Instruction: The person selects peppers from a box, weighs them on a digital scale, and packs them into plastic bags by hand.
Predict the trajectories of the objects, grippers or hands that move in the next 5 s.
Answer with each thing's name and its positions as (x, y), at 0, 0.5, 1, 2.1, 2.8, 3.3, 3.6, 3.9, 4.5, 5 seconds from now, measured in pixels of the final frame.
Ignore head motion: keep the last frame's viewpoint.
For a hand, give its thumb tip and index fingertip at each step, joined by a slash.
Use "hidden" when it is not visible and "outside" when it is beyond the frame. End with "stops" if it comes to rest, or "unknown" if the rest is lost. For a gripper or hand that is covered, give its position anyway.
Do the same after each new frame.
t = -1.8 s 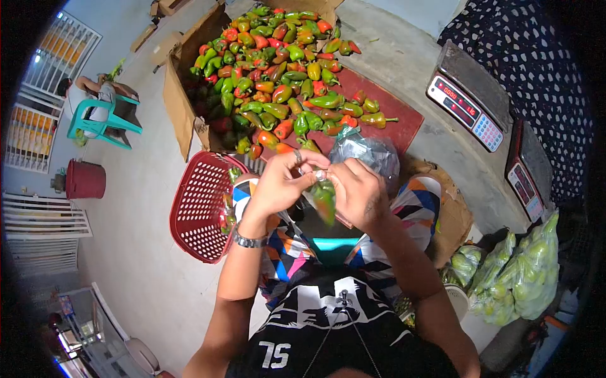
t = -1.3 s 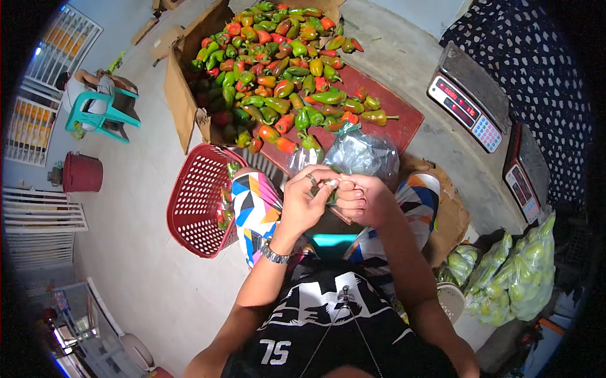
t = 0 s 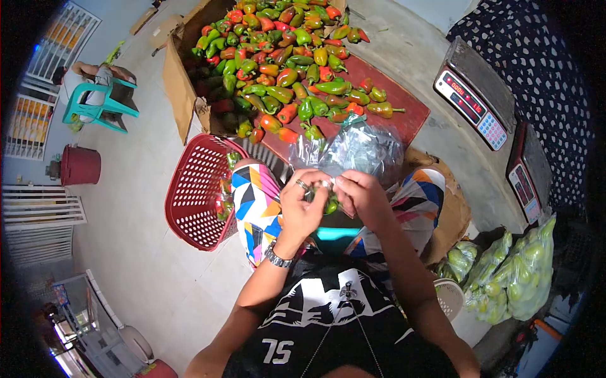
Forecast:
small clear bag of green peppers: (329, 200) (349, 166) (351, 170) (330, 162) (330, 163) (330, 161) (326, 187) (326, 188) (330, 186) (335, 175)
left hand: (325, 184)/(325, 178) (324, 175)/(326, 167) (328, 172)/(331, 163) (327, 181)/(328, 176) (330, 183)/(333, 180) (333, 177)/(336, 175) (331, 172)/(329, 168) (330, 173)/(329, 169) (335, 167)/(330, 165) (329, 163)/(332, 165)
right hand: (337, 185)/(337, 192) (331, 181)/(335, 171) (335, 175)/(341, 170) (334, 185)/(339, 179) (334, 187)/(341, 182) (334, 179)/(344, 173) (330, 180)/(336, 169) (333, 179)/(336, 166) (335, 178)/(333, 160) (336, 169)/(338, 160)

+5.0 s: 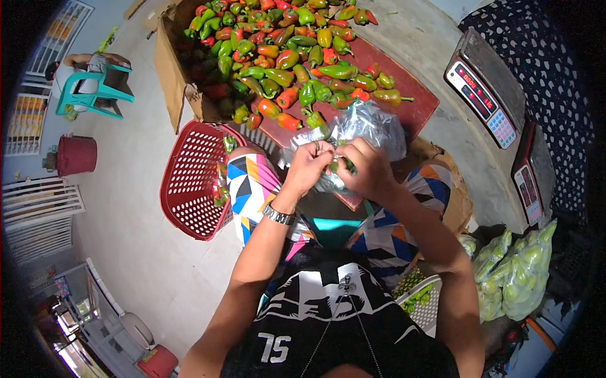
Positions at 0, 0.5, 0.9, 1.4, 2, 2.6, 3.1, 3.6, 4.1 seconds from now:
left hand: (332, 154)/(335, 156) (333, 159)/(335, 159) (334, 156)/(336, 158) (339, 153)/(337, 149) (340, 153)/(338, 147) (336, 151)/(335, 153) (337, 148)/(336, 148) stops
right hand: (340, 162)/(342, 154) (336, 168)/(341, 161) (336, 163)/(343, 158) (345, 163)/(347, 154) (343, 159)/(348, 155) (343, 154)/(345, 150) (339, 158)/(346, 151) (344, 150)/(348, 146) (348, 146)/(346, 140)

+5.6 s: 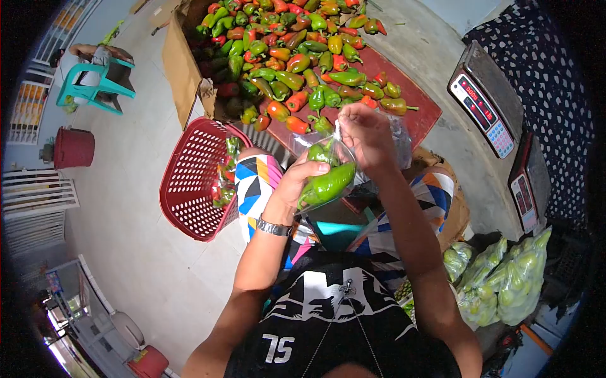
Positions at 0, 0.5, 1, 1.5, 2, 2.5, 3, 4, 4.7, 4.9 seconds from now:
small clear bag of green peppers: (327, 178) (263, 189) (220, 191) (223, 196) stops
empty clear plastic bag: hidden hidden hidden (314, 160) (314, 160) (312, 165) (324, 159) (345, 178) stops
left hand: (327, 167)/(344, 151) (259, 184)/(263, 154) (213, 184)/(218, 185) (205, 171)/(207, 172) (305, 152)/(290, 145) (291, 141)/(281, 145) (322, 151)/(316, 147) (343, 161)/(336, 150) (330, 164)/(326, 166) (335, 170)/(326, 172)
right hand: (341, 118)/(340, 121) (381, 139)/(377, 139) (399, 153)/(400, 152) (326, 175)/(330, 167) (337, 171)/(339, 169) (339, 172)/(343, 168) (333, 152)/(336, 134) (353, 158)/(355, 150) (368, 146)/(378, 138) (361, 172)/(368, 166)

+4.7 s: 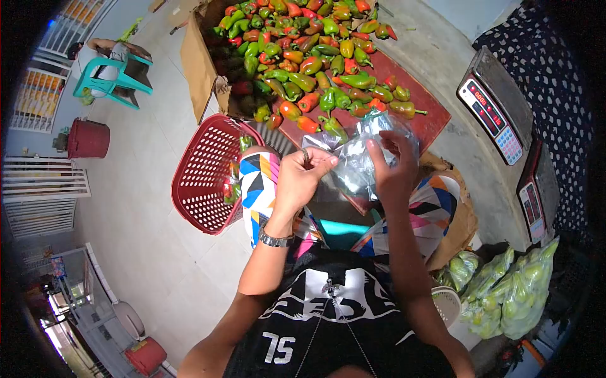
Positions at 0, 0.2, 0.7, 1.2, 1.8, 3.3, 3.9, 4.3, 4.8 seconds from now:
empty clear plastic bag: (350, 168) (350, 173) (343, 187) (343, 194) (319, 190) (307, 167) (310, 165) (311, 164) (309, 155)
dark green pepper: hidden hidden hidden hidden hidden (242, 62) (242, 62) (242, 47) (349, 28)
left hand: (335, 160)/(331, 162) (340, 166)/(331, 167) (339, 191)/(326, 191) (333, 189)/(324, 190) (292, 199)/(304, 175) (275, 166)/(284, 143) stops
right hand: (372, 143)/(382, 136) (364, 168)/(372, 163) (345, 184)/(343, 188) (345, 185)/(357, 174) (340, 197)/(329, 187) (253, 54)/(231, 49) (253, 54)/(236, 53) (244, 42)/(239, 39) (367, 34)/(343, 25)

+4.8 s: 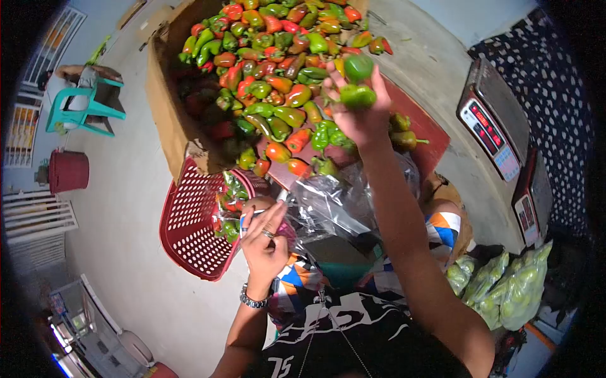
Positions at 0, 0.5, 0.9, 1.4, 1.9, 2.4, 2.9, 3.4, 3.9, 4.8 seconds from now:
empty clear plastic bag: (308, 213) (316, 218) (319, 218) (301, 221) (311, 215) (308, 217) (308, 217) (310, 214) (308, 208) (311, 223)
dark green pepper: (358, 67) (411, 126) (450, 141) (532, 107) (514, 98) (514, 96) (514, 96) (509, 79) (509, 91) (509, 109)
small olive-green pepper: (357, 95) (413, 148) (444, 157) hidden hidden hidden (515, 112) hidden hidden (517, 121)
left hand: (275, 238)/(283, 208) (286, 238)/(295, 209) (286, 240)/(295, 210) (274, 241)/(278, 211) (286, 233)/(293, 202) (283, 234)/(290, 204) (282, 237)/(288, 204) (286, 234)/(292, 205) (282, 233)/(288, 207) (280, 242)/(287, 215)
right hand: (374, 67)/(344, 55) (417, 123)/(399, 104) (451, 128)/(428, 112) (521, 101)/(530, 106) (507, 102)/(513, 92) (521, 112)/(521, 113) (507, 112)/(517, 116) (495, 76)/(503, 70) (502, 88)/(511, 78) (480, 332)/(454, 303)

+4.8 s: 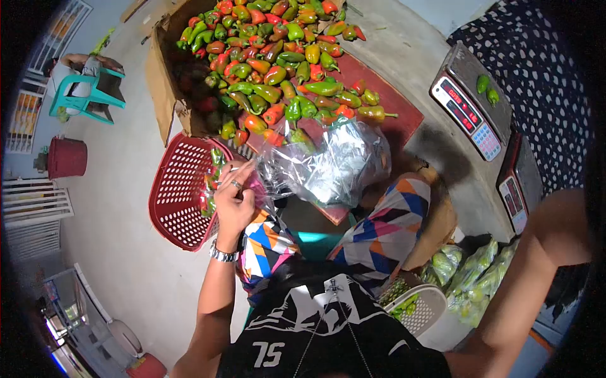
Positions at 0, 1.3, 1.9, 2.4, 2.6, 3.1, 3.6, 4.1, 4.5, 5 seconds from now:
long green pepper: (323, 88) (323, 88) (323, 88) (323, 88) (323, 88) (323, 88) (323, 88) (318, 87) (338, 70) (328, 75)
right hand: (418, 227)/(377, 193) (320, 293)/(308, 270) (407, 182)/(393, 161) (278, 236)/(274, 223) (249, 276)/(243, 264) (252, 374)/(232, 350) (222, 316)/(221, 300) (325, 93)/(325, 79) (349, 63)/(339, 67) (290, 115)/(286, 97)

